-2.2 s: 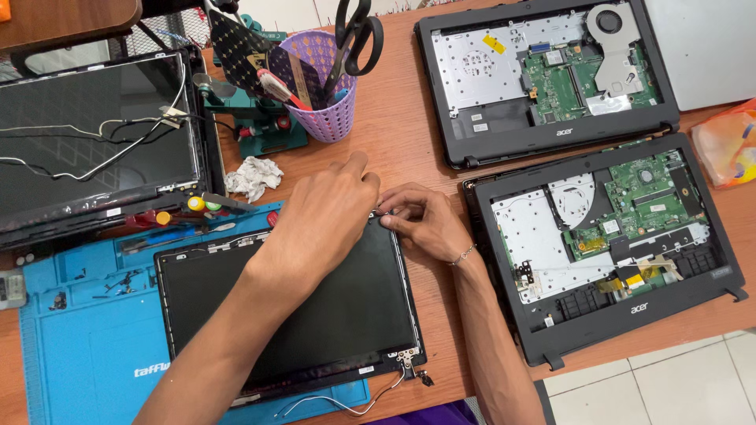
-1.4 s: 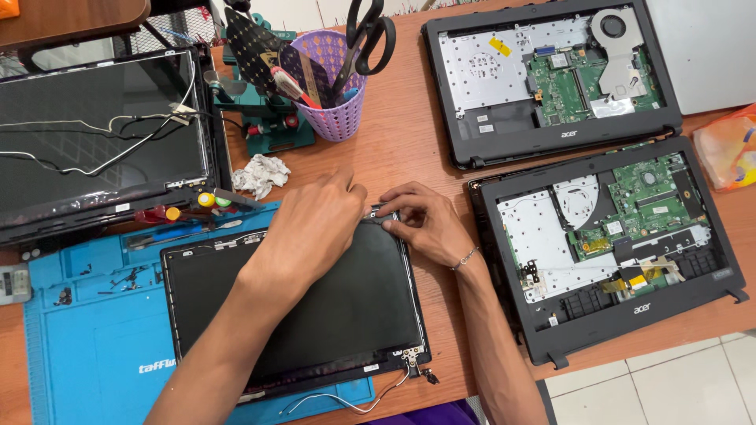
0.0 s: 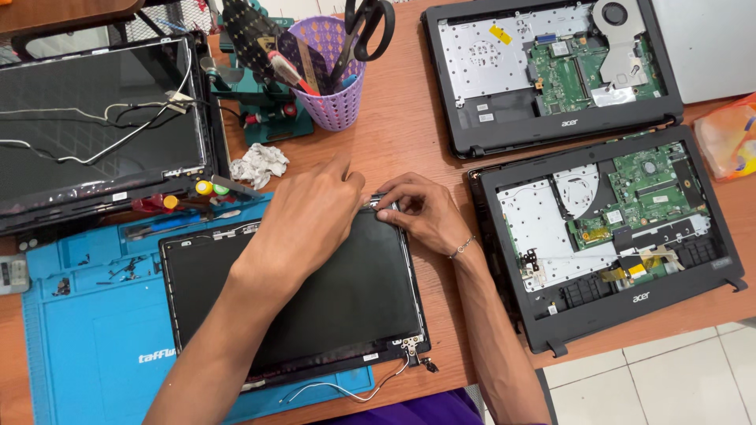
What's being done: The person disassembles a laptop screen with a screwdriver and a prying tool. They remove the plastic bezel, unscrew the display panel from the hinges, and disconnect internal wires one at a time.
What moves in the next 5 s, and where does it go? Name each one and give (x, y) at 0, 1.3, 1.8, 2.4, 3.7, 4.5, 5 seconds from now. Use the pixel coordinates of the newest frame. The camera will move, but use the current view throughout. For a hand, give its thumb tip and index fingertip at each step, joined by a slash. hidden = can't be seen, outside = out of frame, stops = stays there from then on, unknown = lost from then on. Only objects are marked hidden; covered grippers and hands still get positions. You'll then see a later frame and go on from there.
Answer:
lime-green precision screwdriver: hidden hidden hidden hidden hidden (287, 263) (351, 330)
left hand: (361, 198)/(347, 191) (348, 198)/(345, 191) (338, 187)/(345, 182) (350, 185)/(354, 182) (359, 196)/(361, 190) (283, 268)/(278, 259) (349, 337)/(343, 332)
right hand: (378, 218)/(380, 209) (380, 225)/(380, 203) (396, 199)/(385, 188) (396, 197)/(389, 184) (399, 200)/(389, 185) (366, 245)/(353, 224) (428, 313)/(430, 277)

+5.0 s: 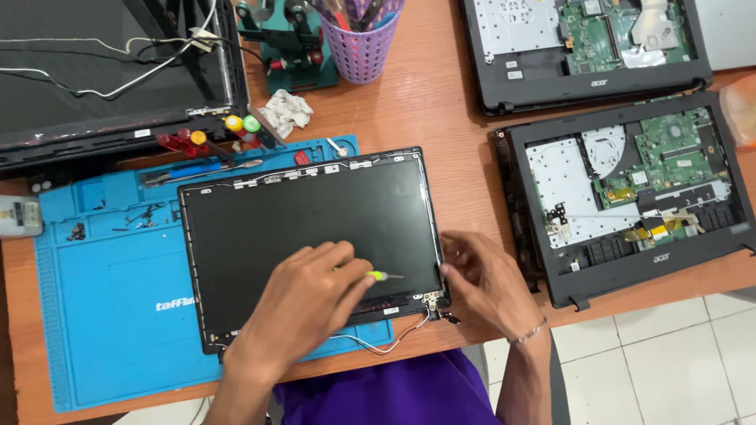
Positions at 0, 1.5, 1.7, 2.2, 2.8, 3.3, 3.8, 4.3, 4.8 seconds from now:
lime-green precision screwdriver: (371, 275) (400, 294) hidden hidden hidden hidden hidden (345, 294) (149, 299)
left hand: (369, 281)/(362, 277) (396, 316)/(399, 308) (419, 316)/(408, 307) (431, 320)/(429, 309) (413, 300)/(400, 304) (423, 311)/(418, 308) (429, 310)/(430, 295) (342, 301)/(332, 293) (139, 312)/(131, 302)
right hand: (442, 268)/(444, 234) (441, 293)/(447, 245) (441, 293)/(447, 245) (444, 290)/(447, 245) (443, 291)/(446, 247) (444, 291)/(447, 248) (444, 290)/(448, 247) (434, 284)/(436, 240) (254, 291)/(240, 255)

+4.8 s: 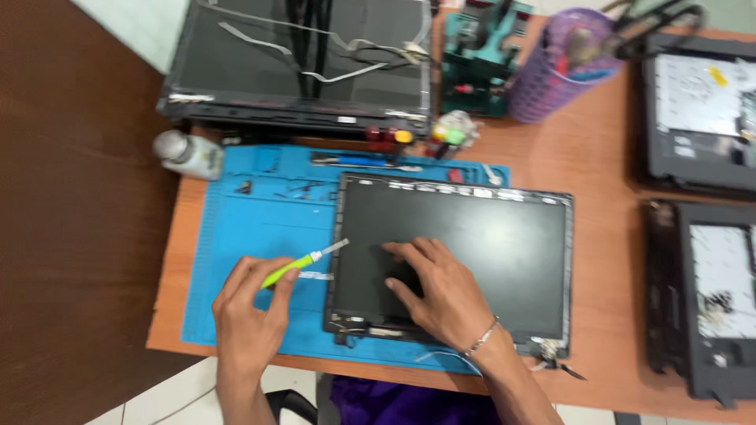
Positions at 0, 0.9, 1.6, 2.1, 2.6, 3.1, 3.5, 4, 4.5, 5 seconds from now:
lime-green precision screwdriver: (302, 262) (256, 225) (277, 211) (283, 222) (297, 240) (325, 261) (329, 271) (363, 282) (458, 293) (543, 240)
tiny black screw: hidden hidden hidden (329, 209) (350, 227) (380, 250) (384, 259) (417, 275) (507, 298) (588, 253)
left hand: (293, 271)/(288, 260) (249, 233)/(247, 227) (272, 219)/(270, 211) (270, 224)/(267, 225) (285, 244)/(279, 242) (309, 264)/(304, 261) (314, 273)/(311, 270) (348, 284)/(346, 279) (447, 296)/(441, 286) (540, 248)/(530, 237)
right hand: (392, 285)/(389, 248) (322, 239)/(317, 206) (335, 212)/(333, 185) (328, 217)/(325, 203) (348, 235)/(347, 223) (375, 260)/(378, 246) (382, 268)/(384, 256) (413, 282)/(413, 269) (493, 300)/(495, 287) (581, 252)/(593, 223)

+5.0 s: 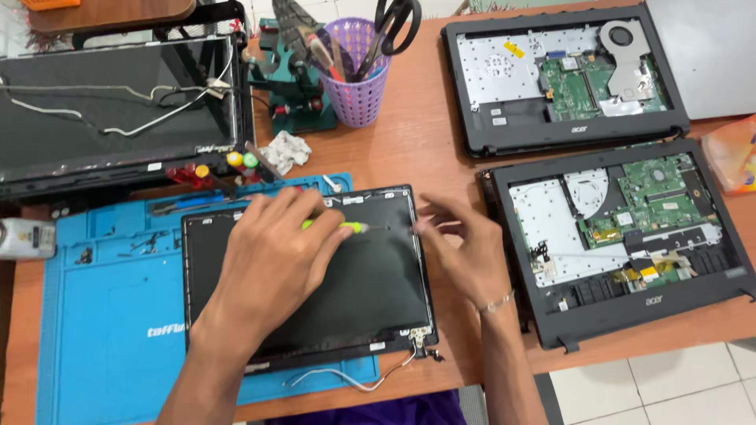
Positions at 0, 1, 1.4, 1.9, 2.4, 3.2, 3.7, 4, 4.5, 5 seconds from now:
left hand: (345, 235)/(333, 228) (379, 169)/(376, 168) (392, 180)/(398, 169) (392, 177)/(389, 173) (401, 179)/(405, 166) (396, 190)/(399, 177) (397, 191)/(395, 184) (390, 179)/(389, 177) (384, 189)/(385, 181) (401, 193)/(402, 178)
right hand: (418, 226)/(426, 196) (402, 196)/(397, 186) (405, 195)/(400, 188) (405, 194)/(401, 187) (407, 199)/(405, 195) (410, 201)/(403, 191) (411, 208)/(404, 190) (408, 197)/(403, 191) (410, 205)/(405, 190) (412, 205)/(408, 199)

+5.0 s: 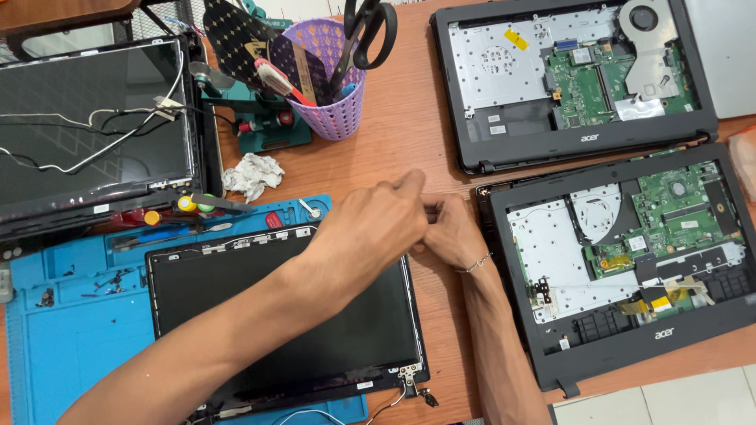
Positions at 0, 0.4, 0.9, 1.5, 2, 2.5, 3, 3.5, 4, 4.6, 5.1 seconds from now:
left hand: (389, 228)/(390, 211) (383, 231)/(380, 219) (389, 229)/(393, 216) (373, 228)/(371, 217) (364, 226)/(366, 215) (367, 226)/(368, 217) (375, 227)/(373, 222) (376, 216)/(373, 207) (374, 214)/(373, 196) (401, 223)/(400, 199) (402, 225)/(402, 201)

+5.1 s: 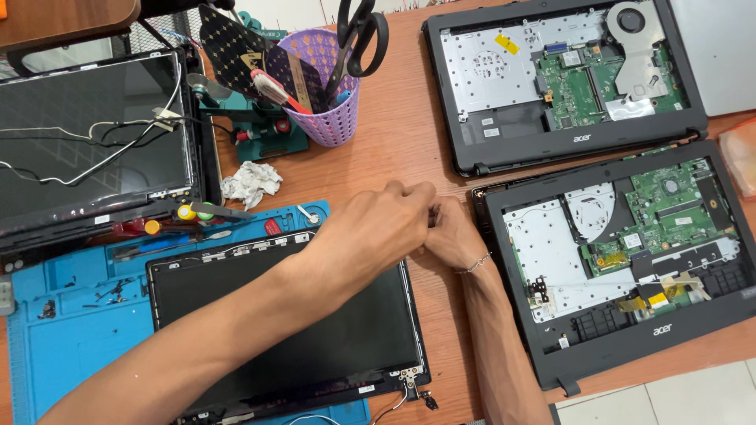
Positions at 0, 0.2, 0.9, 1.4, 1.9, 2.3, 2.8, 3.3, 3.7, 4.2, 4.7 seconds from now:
left hand: (399, 230)/(399, 207) (372, 218)/(374, 206) (370, 225)/(379, 208) (373, 218)/(375, 209) (385, 224)/(384, 210) (398, 227)/(396, 215) (392, 229)/(395, 212) (372, 224)/(373, 219) (383, 219)/(378, 212) (377, 220)/(376, 211) (389, 223)/(387, 219)
right hand: (402, 228)/(402, 226) (404, 230)/(397, 218) (399, 223)/(397, 218) (399, 224)/(394, 213) (410, 234)/(398, 218) (412, 227)/(408, 226) (408, 231)/(406, 229) (402, 226)/(394, 216) (401, 230)/(396, 222) (399, 230)/(394, 220) (405, 234)/(405, 230)

